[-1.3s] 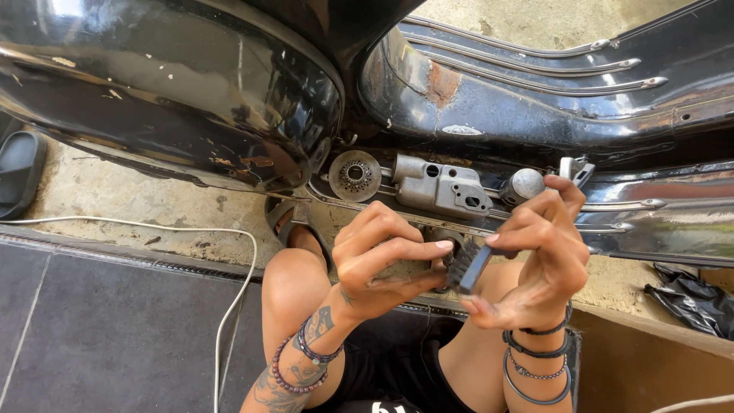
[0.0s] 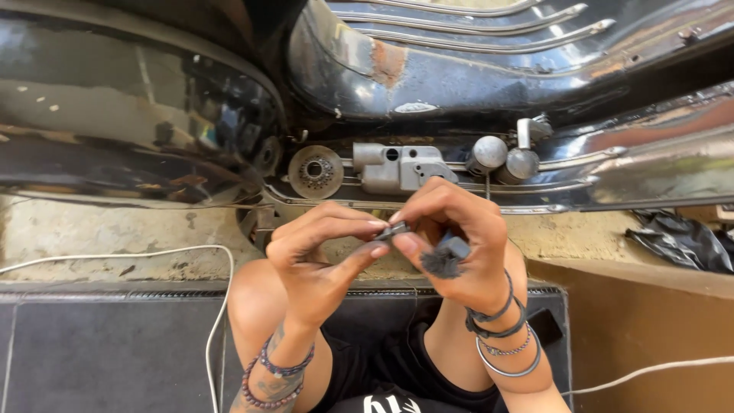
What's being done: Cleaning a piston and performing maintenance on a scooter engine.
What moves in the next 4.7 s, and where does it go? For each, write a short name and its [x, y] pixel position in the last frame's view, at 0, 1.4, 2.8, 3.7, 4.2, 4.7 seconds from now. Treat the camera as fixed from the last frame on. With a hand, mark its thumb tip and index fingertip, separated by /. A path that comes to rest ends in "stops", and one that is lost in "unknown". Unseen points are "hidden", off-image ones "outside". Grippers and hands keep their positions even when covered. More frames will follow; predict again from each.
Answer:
small dark cleaning brush: [447, 254] [409, 207] [427, 191] hidden hidden hidden
small metal screw part: [392, 232] [380, 221] [414, 212] [355, 198] [357, 196] [435, 171]
left hand: [390, 240]/[379, 230] [375, 229]/[366, 227] [412, 218]/[409, 189] [360, 200]/[355, 184] [364, 202]/[337, 151] [445, 180]/[439, 107]
right hand: [397, 232]/[398, 224] [412, 210]/[415, 201] [410, 214]/[422, 204] [434, 164]/[443, 150] [406, 187]/[395, 156] [444, 169]/[429, 170]

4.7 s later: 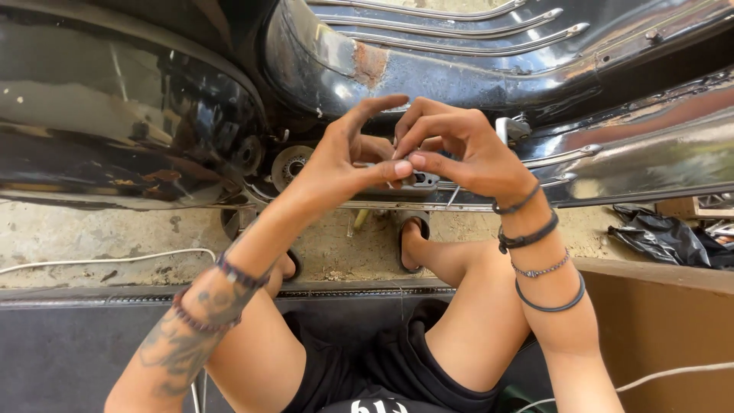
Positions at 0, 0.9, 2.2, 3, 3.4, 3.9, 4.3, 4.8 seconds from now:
grey metal carburetor body: [413, 176] [386, 170] [377, 148] [371, 144] [368, 143] [372, 144] [394, 152] [394, 147]
left hand: [412, 169]/[408, 100] [334, 187]/[353, 144] [387, 158]/[378, 116] [380, 145]/[381, 98] [373, 144]/[371, 97] [376, 148]/[369, 101] [402, 159]/[392, 114] [395, 161]/[392, 117]
right hand: [411, 158]/[397, 160] [418, 169]/[419, 163] [429, 153]/[431, 153] [416, 154]/[414, 151] [414, 157]/[414, 154] [419, 162]/[419, 158] [623, 184]/[618, 188] [606, 216]/[609, 223]

